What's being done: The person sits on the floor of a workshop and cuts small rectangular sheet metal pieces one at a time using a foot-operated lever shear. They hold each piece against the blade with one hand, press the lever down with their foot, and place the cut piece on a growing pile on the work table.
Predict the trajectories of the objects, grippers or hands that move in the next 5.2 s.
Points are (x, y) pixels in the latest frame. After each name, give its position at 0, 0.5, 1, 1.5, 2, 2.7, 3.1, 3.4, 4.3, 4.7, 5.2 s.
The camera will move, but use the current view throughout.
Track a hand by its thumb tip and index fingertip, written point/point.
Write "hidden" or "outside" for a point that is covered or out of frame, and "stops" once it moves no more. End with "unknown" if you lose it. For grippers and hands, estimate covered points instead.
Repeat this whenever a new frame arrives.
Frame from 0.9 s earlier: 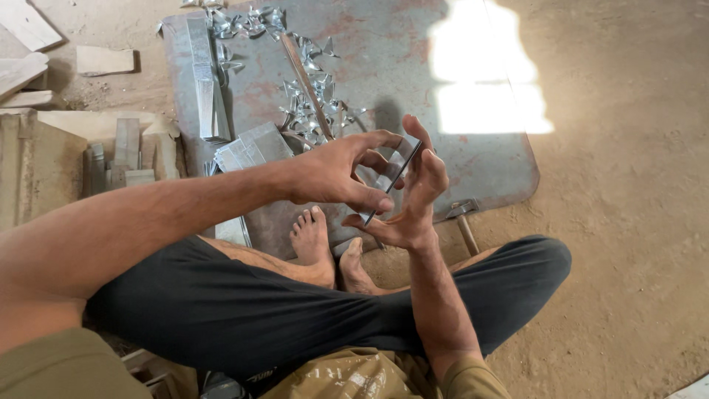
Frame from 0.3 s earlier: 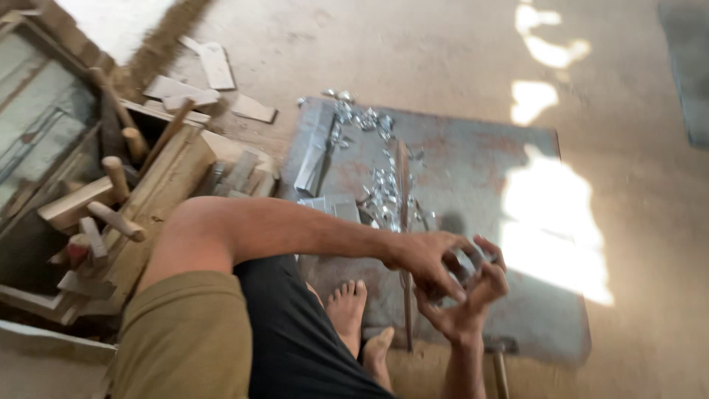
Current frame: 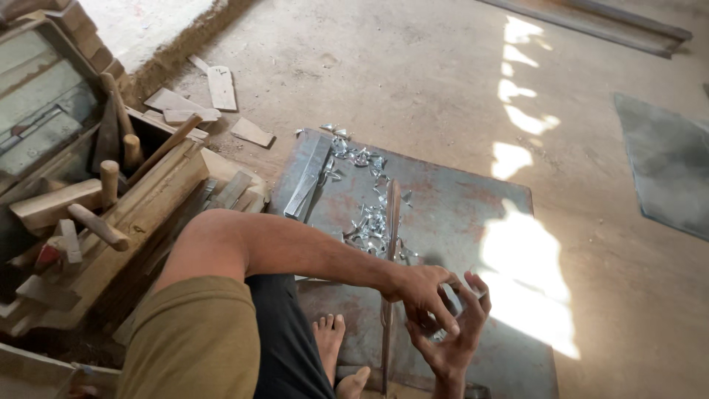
small rectangular sheet metal piece: (454, 301) (444, 306) (406, 302) (365, 277) (367, 214) (386, 246) (388, 248) (389, 245) (388, 242) (388, 242) (388, 247)
long rusty metal shears: (391, 255) (391, 255) (391, 255) (391, 255) (394, 272) (394, 285) (396, 292) (399, 294) (401, 283) (405, 285) (401, 278)
left hand: (451, 327)/(456, 297) (450, 320)/(451, 304) (396, 305)/(409, 286) (360, 296)/(358, 263) (363, 225)/(359, 194) (382, 251)/(383, 225) (383, 250)/(384, 231) (385, 251)/(385, 227) (395, 261)/(380, 219) (403, 270)/(381, 225) (402, 274)/(387, 248)
right hand: (411, 320)/(463, 285) (405, 321)/(453, 286) (379, 318)/(418, 274) (348, 313)/(385, 284) (362, 370)/(395, 347) (365, 397)/(365, 384) (373, 398)/(389, 380) outside/(389, 381) (375, 393)/(393, 373) (374, 395)/(393, 371) (376, 388)/(392, 367)

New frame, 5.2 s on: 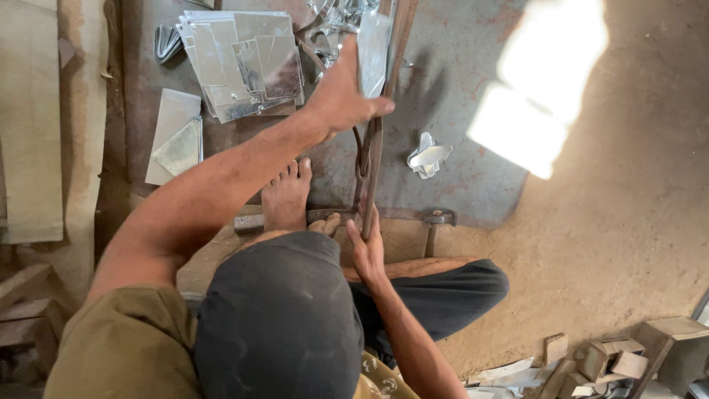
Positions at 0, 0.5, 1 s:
small rectangular sheet metal piece: (373, 55) (374, 70) (371, 70)
left hand: (393, 107)/(371, 53) (389, 120)/(358, 54) (387, 120)/(367, 63)
right hand: (348, 223)/(364, 197) (347, 228)/(345, 211) (343, 233)/(342, 215)

